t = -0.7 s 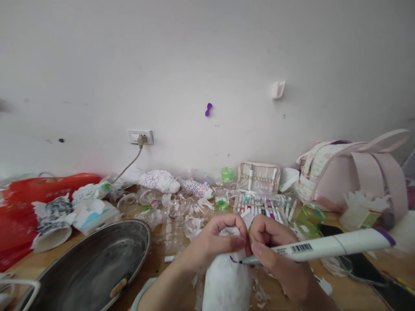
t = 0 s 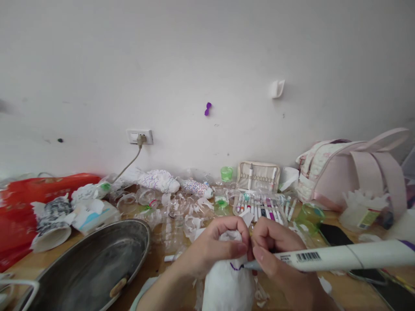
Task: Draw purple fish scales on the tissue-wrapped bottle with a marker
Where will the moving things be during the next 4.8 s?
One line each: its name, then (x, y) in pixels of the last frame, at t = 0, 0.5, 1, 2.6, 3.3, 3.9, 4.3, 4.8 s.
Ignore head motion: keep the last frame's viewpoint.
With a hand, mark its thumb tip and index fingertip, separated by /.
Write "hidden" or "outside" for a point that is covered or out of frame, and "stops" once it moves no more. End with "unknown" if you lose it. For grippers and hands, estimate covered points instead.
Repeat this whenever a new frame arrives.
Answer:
tissue-wrapped bottle: (230, 283) (229, 286) (229, 287) (210, 279) stops
purple marker with white barrel: (334, 257) (336, 261) (337, 257) (273, 292) (261, 291) (270, 290) (271, 290) (278, 288)
left hand: (251, 248)/(246, 248) (252, 253)/(245, 252) (252, 255)/(246, 254) (222, 241)/(226, 246) (219, 240)/(223, 245) (220, 240)/(223, 251) (220, 239)/(226, 247) (220, 238)/(226, 246)
right hand: (256, 249)/(270, 259) (255, 252)/(272, 263) (254, 244)/(271, 259) (256, 286)/(245, 268) (231, 261)/(237, 267) (234, 262)/(240, 270) (232, 261)/(241, 269) (234, 259)/(242, 267)

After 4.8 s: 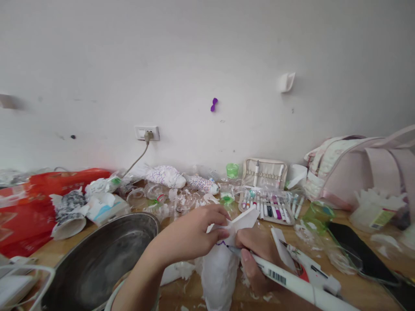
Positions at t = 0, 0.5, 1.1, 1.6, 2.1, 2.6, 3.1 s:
tissue-wrapped bottle: (220, 271) (220, 273) (221, 272) (220, 272) (220, 272) (220, 272) (233, 273)
purple marker with white barrel: (289, 282) (297, 279) (303, 271) (303, 264) (302, 261) (310, 259) (314, 265)
left hand: (228, 231)/(235, 239) (227, 233)/(233, 241) (226, 232)/(229, 244) (226, 234)/(229, 245) (227, 236)/(228, 245) (227, 241)/(228, 252) (226, 239)/(238, 242)
right hand: (243, 252)/(252, 259) (244, 249)/(251, 258) (246, 245)/(254, 256) (248, 242)/(256, 253) (247, 238)/(257, 251) (254, 237)/(260, 251) (255, 245)/(263, 258)

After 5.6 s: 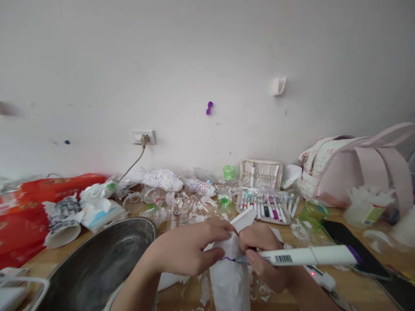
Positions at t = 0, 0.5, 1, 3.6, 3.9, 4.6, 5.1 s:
purple marker with white barrel: (298, 257) (298, 252) (299, 248) (295, 255) (295, 263) (294, 286) (299, 280)
left hand: (223, 254)/(235, 256) (224, 255)/(238, 258) (224, 256)/(239, 258) (233, 243)/(230, 260) (225, 240)/(216, 258) (227, 242)/(222, 263) (227, 241)/(221, 263)

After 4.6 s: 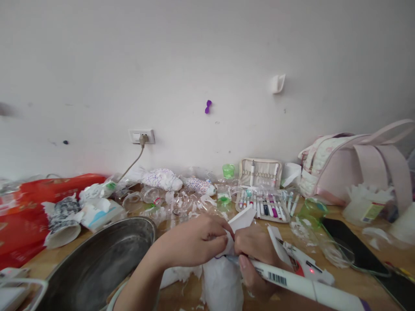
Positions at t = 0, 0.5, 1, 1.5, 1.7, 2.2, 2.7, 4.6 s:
purple marker with white barrel: (293, 283) (298, 277) (299, 271) (298, 264) (298, 260) (298, 255) (298, 253) (293, 263)
left hand: (227, 240)/(221, 261) (226, 240)/(220, 262) (225, 240)/(220, 262) (227, 240)/(220, 262) (227, 240)/(218, 261) (228, 240)/(224, 261) (227, 244)/(218, 266) (226, 229)/(226, 243)
right hand: (243, 260)/(253, 265) (244, 258)/(254, 263) (244, 257)/(257, 261) (246, 255)/(258, 261) (246, 253)/(259, 259) (247, 249)/(260, 255) (248, 246)/(259, 256) (243, 257)/(253, 266)

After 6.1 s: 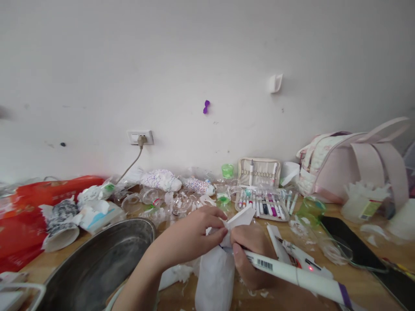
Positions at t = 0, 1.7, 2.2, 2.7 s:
purple marker with white barrel: (284, 272) (287, 263) (294, 257) (299, 262)
left hand: (227, 230)/(232, 242) (224, 234)/(228, 248) (222, 233)/(216, 254) (228, 233)/(220, 254)
right hand: (233, 247)/(246, 255) (237, 242)/(248, 254) (244, 233)/(254, 249) (245, 237)/(254, 253)

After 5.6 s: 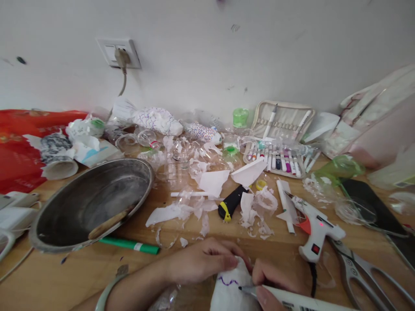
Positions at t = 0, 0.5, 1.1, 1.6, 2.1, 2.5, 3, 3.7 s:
purple marker with white barrel: hidden hidden (321, 290) (319, 283) (320, 283) (322, 283) (325, 282) (331, 298)
left hand: (245, 262)/(234, 296) (245, 263)/(236, 296) (246, 261)/(232, 292) (245, 262)/(245, 292) (246, 259)/(239, 297) (246, 262)/(243, 296) (246, 260)/(251, 285) (235, 258)/(248, 272)

